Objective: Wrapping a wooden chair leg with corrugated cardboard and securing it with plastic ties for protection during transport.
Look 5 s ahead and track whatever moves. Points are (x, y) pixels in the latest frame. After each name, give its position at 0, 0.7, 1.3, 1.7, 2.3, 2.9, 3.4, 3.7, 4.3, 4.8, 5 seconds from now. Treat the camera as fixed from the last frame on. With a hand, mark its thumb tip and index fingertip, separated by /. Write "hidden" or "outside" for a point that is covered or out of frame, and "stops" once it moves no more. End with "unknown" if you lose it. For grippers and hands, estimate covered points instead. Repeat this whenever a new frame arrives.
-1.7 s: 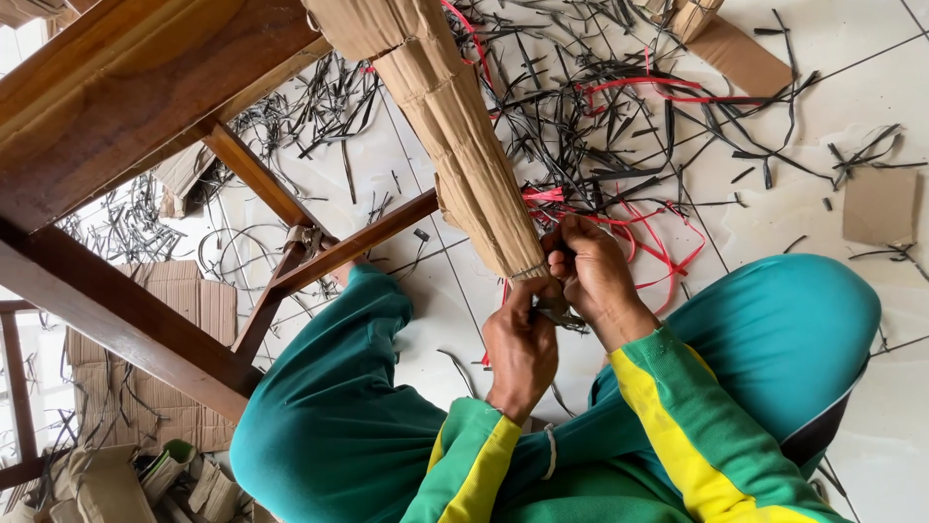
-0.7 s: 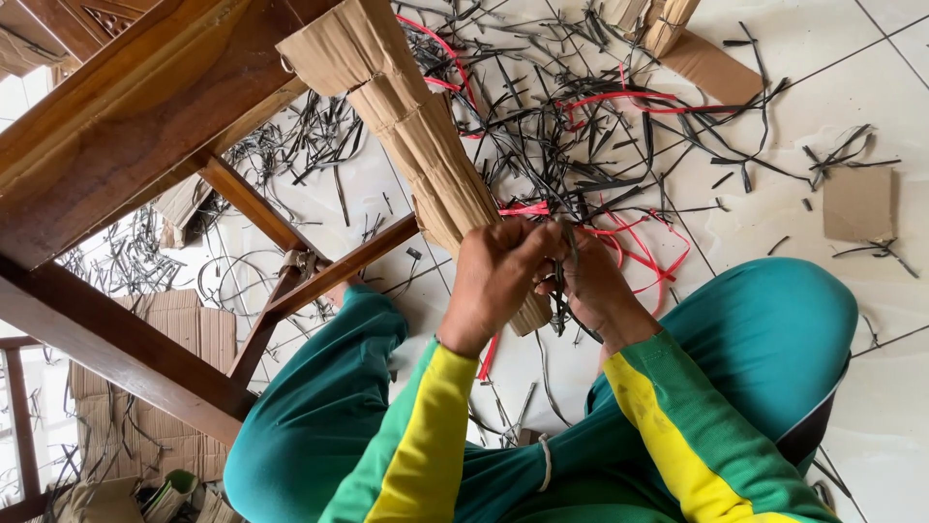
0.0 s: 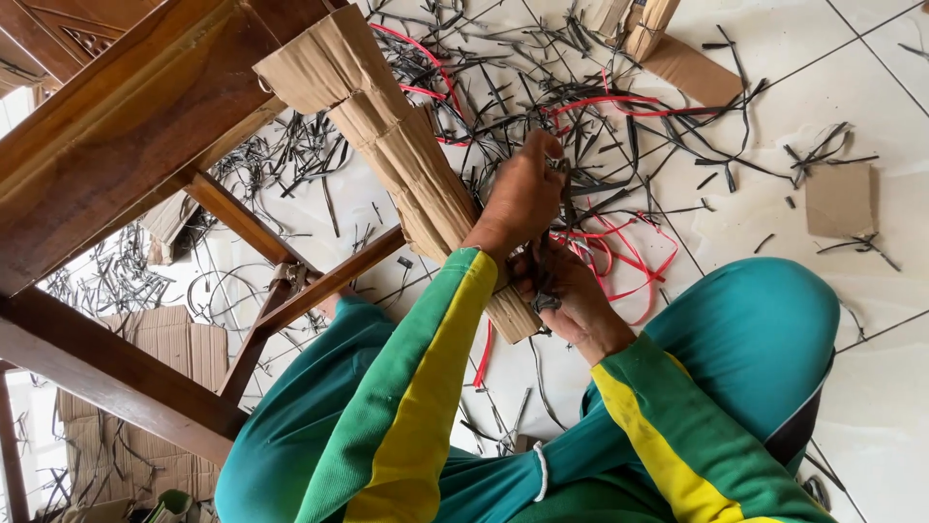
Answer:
black plastic tie string: (544, 276) (547, 286) (561, 254) (549, 266) (538, 275) (527, 271) (523, 275) (522, 270) (522, 281) (514, 275) (514, 275)
left hand: (556, 176)/(558, 153) (526, 277)/(514, 273) (522, 271)/(524, 261) (523, 271)/(518, 273) (522, 270)/(518, 273) (526, 267)/(518, 273) (519, 269)/(515, 276) (522, 275)/(519, 276) (520, 277)/(518, 274) (512, 273)/(513, 272) (511, 272)/(515, 268)
right hand: (540, 247)/(537, 254) (540, 243)/(536, 253) (540, 266)/(541, 263) (565, 238)/(556, 237) (550, 248)/(543, 223) (533, 258)/(520, 252) (534, 271)/(531, 273) (528, 262)/(525, 264) (514, 277)/(508, 269) (522, 280)/(511, 275) (524, 276)/(511, 270)

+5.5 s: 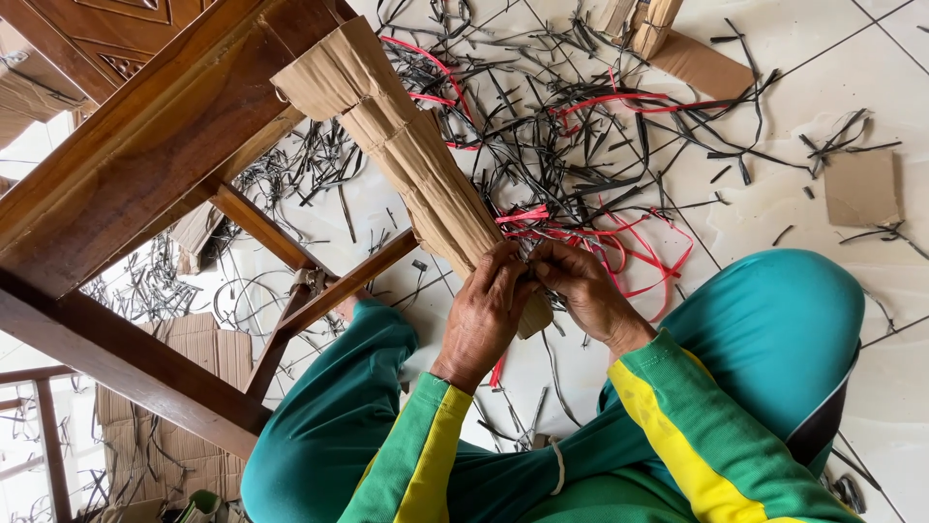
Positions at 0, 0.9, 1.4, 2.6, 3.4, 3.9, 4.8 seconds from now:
black plastic tie string: (528, 270) (519, 275) (531, 298) (529, 308) (516, 294) stops
red utility knife: hidden hidden hidden (600, 253) (604, 216) (559, 262) (594, 257)
red plastic string: (647, 261) (647, 261) (647, 261) (647, 261) (643, 153) (608, 225) (626, 209)
left hand: (534, 281)/(523, 271) (519, 281)/(522, 289) (548, 309)/(554, 337) (569, 327)/(576, 350) (520, 306)/(530, 305) (528, 302)/(534, 301) (526, 290)/(540, 302)
right hand: (537, 269)/(529, 262) (533, 245)/(531, 253) (557, 299)/(561, 317) (608, 271)/(619, 265) (589, 232)/(586, 228) (545, 290)/(543, 286) (606, 276)/(620, 280)

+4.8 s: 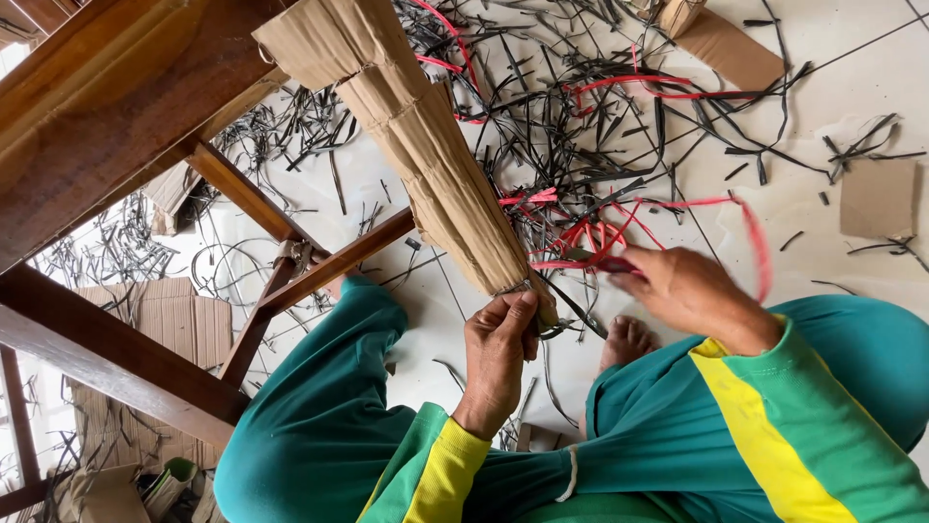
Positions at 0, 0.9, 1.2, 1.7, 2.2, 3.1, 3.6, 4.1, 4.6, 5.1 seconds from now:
black plastic tie string: (523, 291) (523, 291) (523, 292) (521, 291) (521, 294) (526, 298) (493, 292) (531, 303) (538, 281) (527, 284)
red utility knife: (613, 264) (638, 263) (627, 274) (569, 286) (554, 289) (592, 270) (603, 258) (594, 199) (563, 256) (534, 277)
red plastic string: (653, 215) (624, 231) (582, 245) stops
left hand: (532, 291)/(546, 305) (536, 302)/(551, 314) (537, 303)/(554, 312) (538, 305)/(554, 313) (536, 305)/(552, 317) (539, 321)/(550, 334) (493, 303)/(503, 310) (551, 318)/(558, 317) (560, 278)/(550, 256) (542, 276)/(540, 257)
right hand: (617, 280)/(630, 284) (651, 275)/(640, 258) (627, 294)/(617, 281) (572, 297)/(573, 293) (560, 302)/(557, 295) (576, 270)/(569, 280) (591, 223)/(583, 231) (606, 200)/(591, 180) (580, 259)/(571, 216) (555, 288)/(538, 251)

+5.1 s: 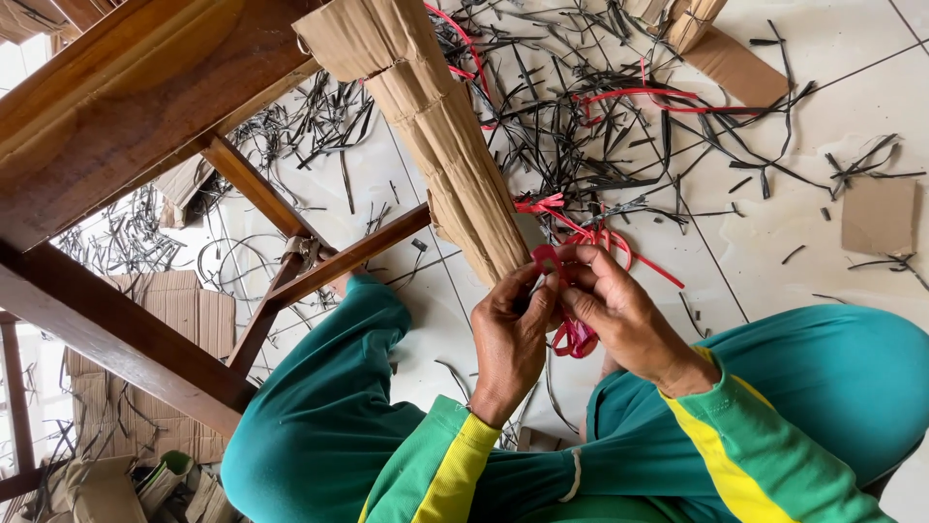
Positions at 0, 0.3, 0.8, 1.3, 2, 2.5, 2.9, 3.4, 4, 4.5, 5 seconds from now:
black plastic tie string: (537, 288) (539, 290) (531, 287) (542, 292) (528, 290) (471, 286) (465, 287) (434, 298) (531, 285) (685, 110) (495, 164)
red utility knife: (552, 276) (545, 271) (536, 268) (540, 268) (539, 267) (597, 227) (599, 261) (633, 309) stops
left hand: (553, 280)/(551, 262) (566, 286)/(564, 279) (545, 274)/(549, 278) (558, 293)/(550, 280) (544, 282)/(548, 279) (471, 281)/(498, 292) (471, 274)/(496, 268) (437, 276)/(465, 273) (515, 346)/(520, 352) (499, 357)/(482, 334) (427, 209)/(416, 171)
right hand: (564, 292)/(548, 256) (559, 294)/(549, 296) (551, 299)/(536, 314) (549, 302)/(540, 315) (542, 312)/(536, 318) (597, 238)/(584, 244) (591, 268)/(595, 272) (617, 217)/(609, 206) (526, 307)/(507, 307) (667, 154)/(657, 160) (496, 174)/(487, 170)

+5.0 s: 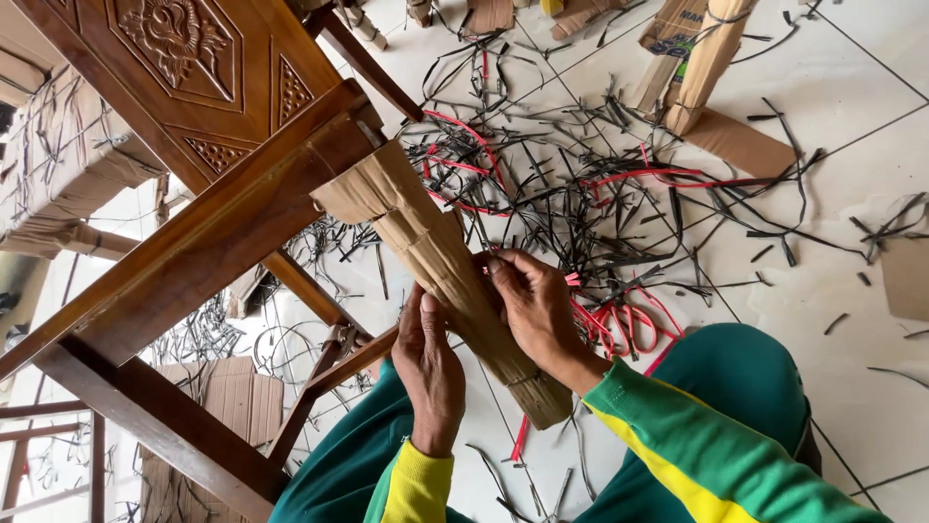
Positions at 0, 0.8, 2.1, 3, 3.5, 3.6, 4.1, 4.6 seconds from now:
black plastic tie string: (486, 261) hidden hidden (407, 293) (445, 297) (438, 302) (431, 312) (434, 356)
left hand: (430, 305)/(423, 270) (419, 279)/(453, 287) (433, 282)/(441, 269) (386, 288)/(398, 285) (386, 313)/(400, 306) (387, 316)/(401, 310) (400, 322)/(411, 316) (429, 313)/(441, 318)
right hand: (488, 269)/(482, 265) (474, 267)/(471, 278) (463, 271)/(462, 280) (482, 264)/(487, 283) (467, 285)/(464, 286) (455, 295)/(464, 295) (464, 289)/(461, 298) (450, 357)/(437, 374)

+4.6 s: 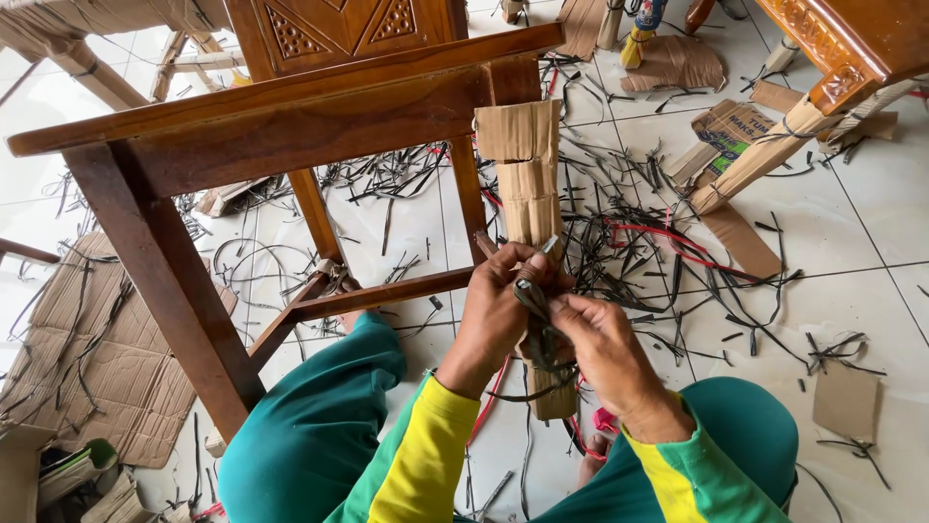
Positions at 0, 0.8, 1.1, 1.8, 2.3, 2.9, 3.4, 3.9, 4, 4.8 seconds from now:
black plastic tie string: (534, 298) (547, 255) (542, 262) (543, 264) (563, 285) (560, 266) (554, 247) (550, 245) (551, 248) (559, 246)
left hand: (549, 255)/(555, 264) (539, 260)/(544, 273) (543, 270)/(547, 276) (543, 286)/(544, 249) (547, 290)/(552, 283) (555, 264)/(553, 261) (544, 268)/(550, 256) (543, 269)/(551, 254) (543, 269)/(551, 254) (548, 259)/(555, 246)
right hand: (550, 303)/(527, 316) (567, 272)/(568, 246) (545, 257)/(550, 262) (559, 258)/(559, 272) (577, 280)/(571, 293) (567, 271)/(563, 272) (565, 252)/(563, 238) (553, 242)/(553, 232) (551, 243)/(556, 238) (571, 241)/(568, 247)

